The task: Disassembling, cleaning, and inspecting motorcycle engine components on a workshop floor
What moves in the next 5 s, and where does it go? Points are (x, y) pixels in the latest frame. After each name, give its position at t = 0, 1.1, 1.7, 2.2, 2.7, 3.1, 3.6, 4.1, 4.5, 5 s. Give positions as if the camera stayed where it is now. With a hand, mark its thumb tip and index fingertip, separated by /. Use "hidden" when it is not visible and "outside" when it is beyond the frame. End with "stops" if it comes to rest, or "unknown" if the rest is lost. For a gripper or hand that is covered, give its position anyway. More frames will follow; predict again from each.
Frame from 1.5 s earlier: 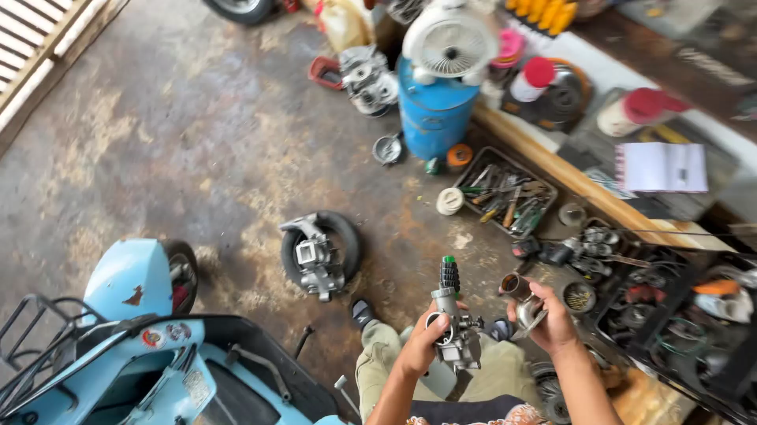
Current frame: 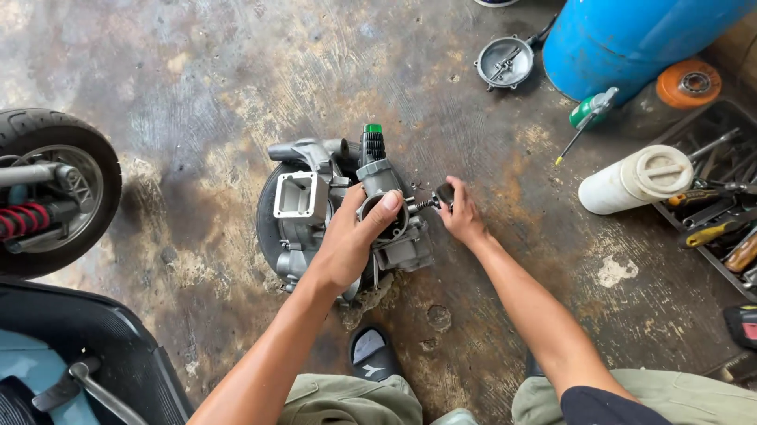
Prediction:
silver carburetor: (392, 220) (258, 235) (256, 234) (252, 226) (245, 230) (238, 242) (200, 230) (259, 237) (348, 219) (255, 254)
green and black screwdriver: (373, 144) (195, 159) (189, 162) (180, 149) (174, 163) (165, 179) (76, 153) (150, 159) (279, 128) (185, 163)
short brown rubber sleeve: (444, 194) hidden hidden hidden hidden hidden hidden (404, 239) (473, 213) (455, 205)
small black tire: (267, 224) (347, 202) (357, 197) (387, 212) (393, 219) (397, 217) (413, 197) (395, 259) stops
aluminium engine crankcase: (310, 213) (343, 204) (346, 204) (354, 210) (349, 217) (341, 212) (316, 187) (333, 207) stops
left hand: (403, 191)/(393, 185) (233, 228)/(255, 208) (240, 230)/(251, 211) (235, 213)/(248, 199) (220, 218)/(241, 201) (225, 235)/(238, 226) (189, 212)/(207, 218) (243, 229)/(253, 221) (356, 235)/(336, 200) (236, 258)/(255, 220)
right hand: (444, 203)/(448, 178) (401, 224)/(391, 222) (411, 240)/(386, 219) (403, 277)/(393, 244) (401, 287)/(394, 252) (403, 280)/(393, 238) (378, 272)/(377, 229) (394, 263)/(406, 239) (467, 252)/(457, 215) (445, 233)/(438, 204)

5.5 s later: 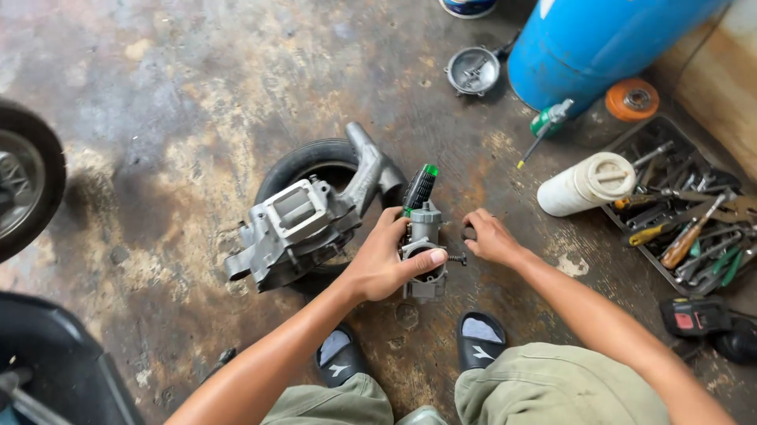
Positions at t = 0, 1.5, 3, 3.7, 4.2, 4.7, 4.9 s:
silver carburetor: (425, 251) (462, 233) (520, 222) stops
green and black screwdriver: (420, 189) (545, 242) (540, 238) (520, 276) stops
white plastic jar: (576, 189) (576, 189) (576, 189) (576, 189) (591, 178) (635, 198) (635, 198)
round white jar lid: (609, 176) (609, 176) (609, 176) (609, 176) (625, 160) (697, 196) (697, 196)
left hand: (442, 256)/(426, 235) (486, 227)/(456, 222) (451, 208)/(454, 198) (464, 200)/(469, 187) (544, 202)/(550, 178) (546, 290)/(540, 280) (580, 295)/(588, 285)
right hand: (466, 244)/(466, 223) (543, 258)/(542, 232) (517, 251)/(532, 244) (540, 228)/(578, 220) (552, 199)/(600, 193) (565, 310)/(569, 304) (657, 379)/(657, 376)

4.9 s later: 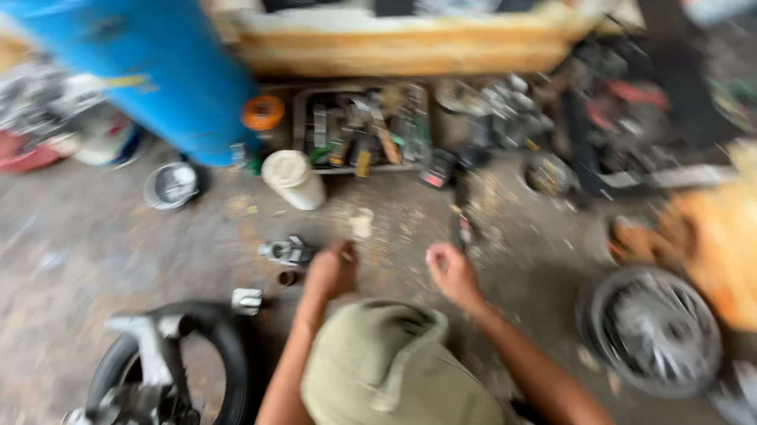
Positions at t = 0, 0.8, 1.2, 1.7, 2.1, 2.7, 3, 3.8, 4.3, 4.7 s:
brown rag: (648, 240) (689, 239) (712, 238) (490, 187) (385, 208) (391, 204) (391, 190) (388, 176) (376, 207) (385, 220)
left hand: (350, 266)/(350, 252) (625, 279)/(642, 258) (721, 227)/(732, 186) (463, 151)/(457, 164) (351, 132)/(339, 149) (329, 201)/(319, 200) (322, 190)/(296, 177) (314, 202)/(308, 193) (321, 223)/(315, 216) (338, 249)/(334, 245)
right hand: (429, 258)/(430, 255) (676, 262)/(677, 250) (736, 223)/(752, 202) (636, 143)/(593, 87) (418, 181)/(402, 175) (459, 168)/(459, 176) (455, 160)/(460, 123) (460, 134)/(456, 124) (452, 180)/(448, 176) (456, 229)/(454, 226)

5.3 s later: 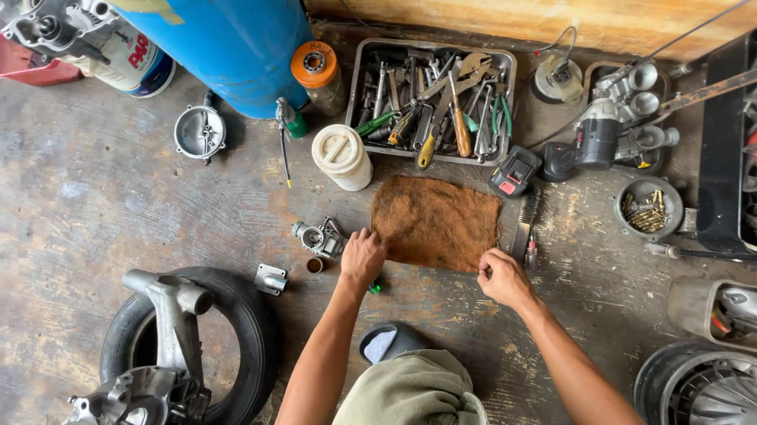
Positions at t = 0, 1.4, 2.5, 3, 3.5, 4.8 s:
white plastic jar: (347, 163) (347, 163) (390, 165) (457, 246) (471, 256) (456, 235)
round white jar lid: (337, 149) (337, 149) (380, 153) (431, 212) (391, 197) (373, 204)
brown rag: (434, 223) (438, 231) (421, 191) stops
left hand: (377, 247)/(379, 247) (369, 252)/(366, 251) (392, 212)/(390, 132) (463, 221)/(420, 228) (405, 195)/(388, 198) (414, 225)/(420, 206)
right hand: (480, 273)/(483, 270) (493, 265)/(507, 262) (378, 212)/(393, 143) (451, 272)/(471, 226) (457, 271)/(480, 236) (452, 256)/(472, 210)

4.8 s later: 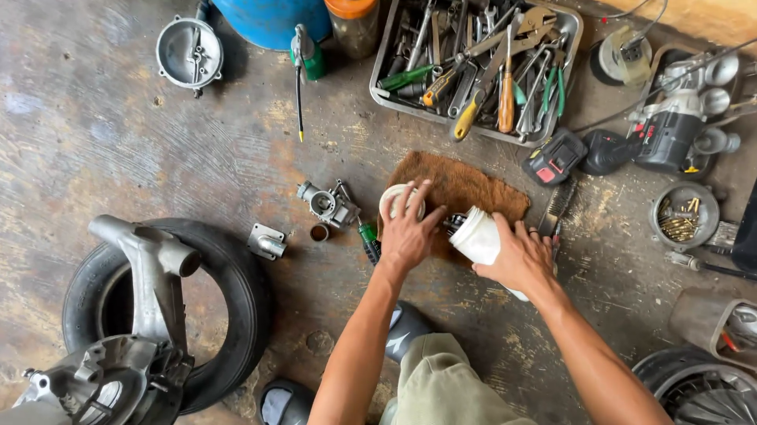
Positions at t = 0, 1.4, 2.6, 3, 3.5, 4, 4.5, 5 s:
white plastic jar: (488, 248) (487, 233) (505, 231) stops
steel shaft with small gear: (454, 222) (444, 190) (514, 168) (547, 190) (748, 209) outside outside outside
left hand: (435, 228)/(444, 208) (427, 209)/(423, 202) (500, 172)/(510, 168) (532, 174)/(536, 188) outside/(748, 218) outside outside outside
right hand: (474, 266)/(500, 218) (462, 249)/(485, 191) (518, 196)/(541, 161) (589, 241)/(602, 211) outside outside outside outside

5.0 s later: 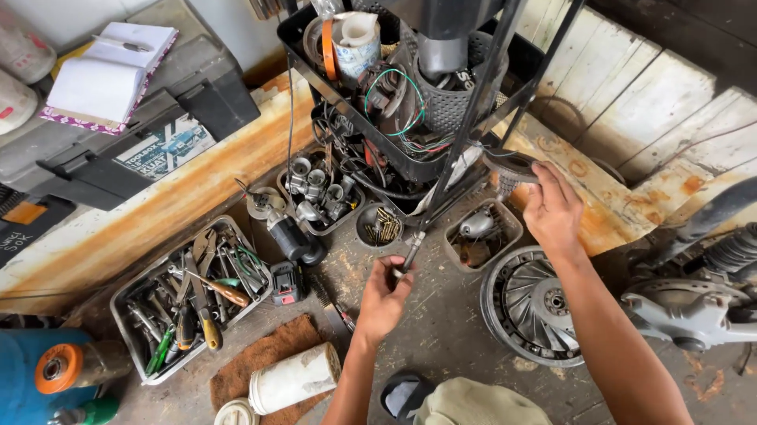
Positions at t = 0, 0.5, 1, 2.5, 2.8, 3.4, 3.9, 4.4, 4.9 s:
steel shaft with small gear: (409, 256) (405, 272) (396, 289) (404, 284) (413, 289) (381, 289) (364, 317) (293, 371) (272, 397)
large rusty gear cluster: (512, 169) (465, 265) (441, 263) (416, 277) (417, 286) (378, 286) (361, 315) (292, 372) (271, 396)
left hand: (414, 278)/(406, 264) (394, 285)/(391, 267) (388, 304)/(381, 277) (403, 292)/(399, 284) (386, 295)/(371, 258) (355, 287)/(357, 289) (349, 321)/(348, 317) (275, 383)/(276, 374) outside/(247, 398)
right hand: (535, 178)/(533, 167) (488, 252)/(482, 252) (418, 271)/(401, 268) (397, 288)/(400, 297) (403, 301)/(411, 305) (392, 292)/(394, 270) (375, 320)/(373, 305) (305, 367)/(299, 346) (301, 383)/(291, 364)

